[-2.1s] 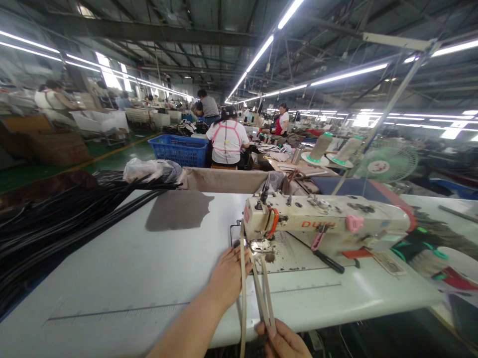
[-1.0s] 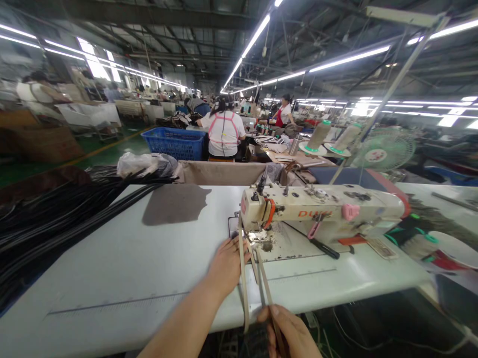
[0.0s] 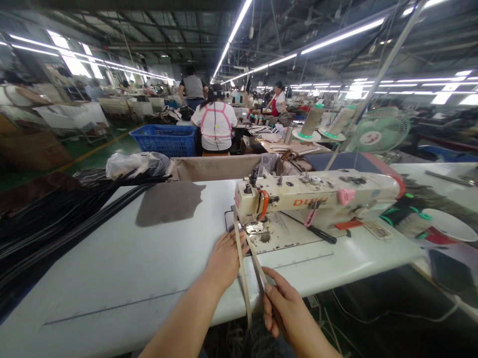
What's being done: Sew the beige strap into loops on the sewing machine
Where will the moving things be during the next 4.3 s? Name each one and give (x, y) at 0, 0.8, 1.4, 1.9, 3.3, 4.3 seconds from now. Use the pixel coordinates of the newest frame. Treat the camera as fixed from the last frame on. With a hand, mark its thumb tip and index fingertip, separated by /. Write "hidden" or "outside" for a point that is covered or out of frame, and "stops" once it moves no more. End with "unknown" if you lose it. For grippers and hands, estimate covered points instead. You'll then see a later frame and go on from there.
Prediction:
beige strap: (256, 262) (254, 259) (255, 259) (259, 273) stops
right hand: (263, 279)/(260, 269) (257, 268)/(254, 261) (263, 281)/(256, 282) (277, 325)/(276, 335) (313, 242)/(311, 232) (290, 265)/(284, 262)

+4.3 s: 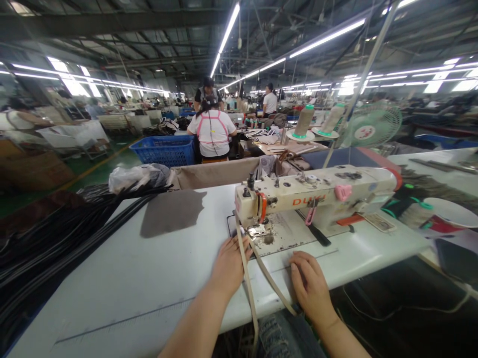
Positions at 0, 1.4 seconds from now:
right hand: (295, 265)/(288, 263) (322, 331)/(305, 307)

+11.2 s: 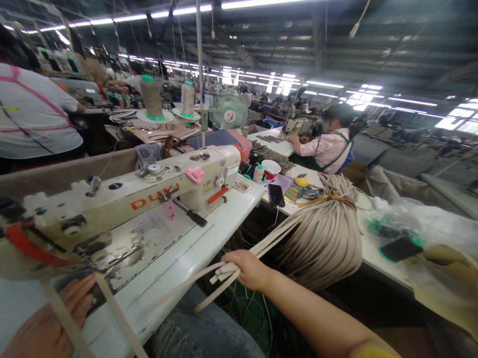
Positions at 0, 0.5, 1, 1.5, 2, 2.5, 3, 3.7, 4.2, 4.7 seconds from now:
beige strap: hidden hidden (125, 310) (136, 320) (128, 309) (115, 297) hidden hidden hidden hidden
bunch of beige straps: (250, 255) (203, 302) outside (175, 312) (173, 311) (173, 306) (171, 303) (170, 305) (156, 314) (150, 310)

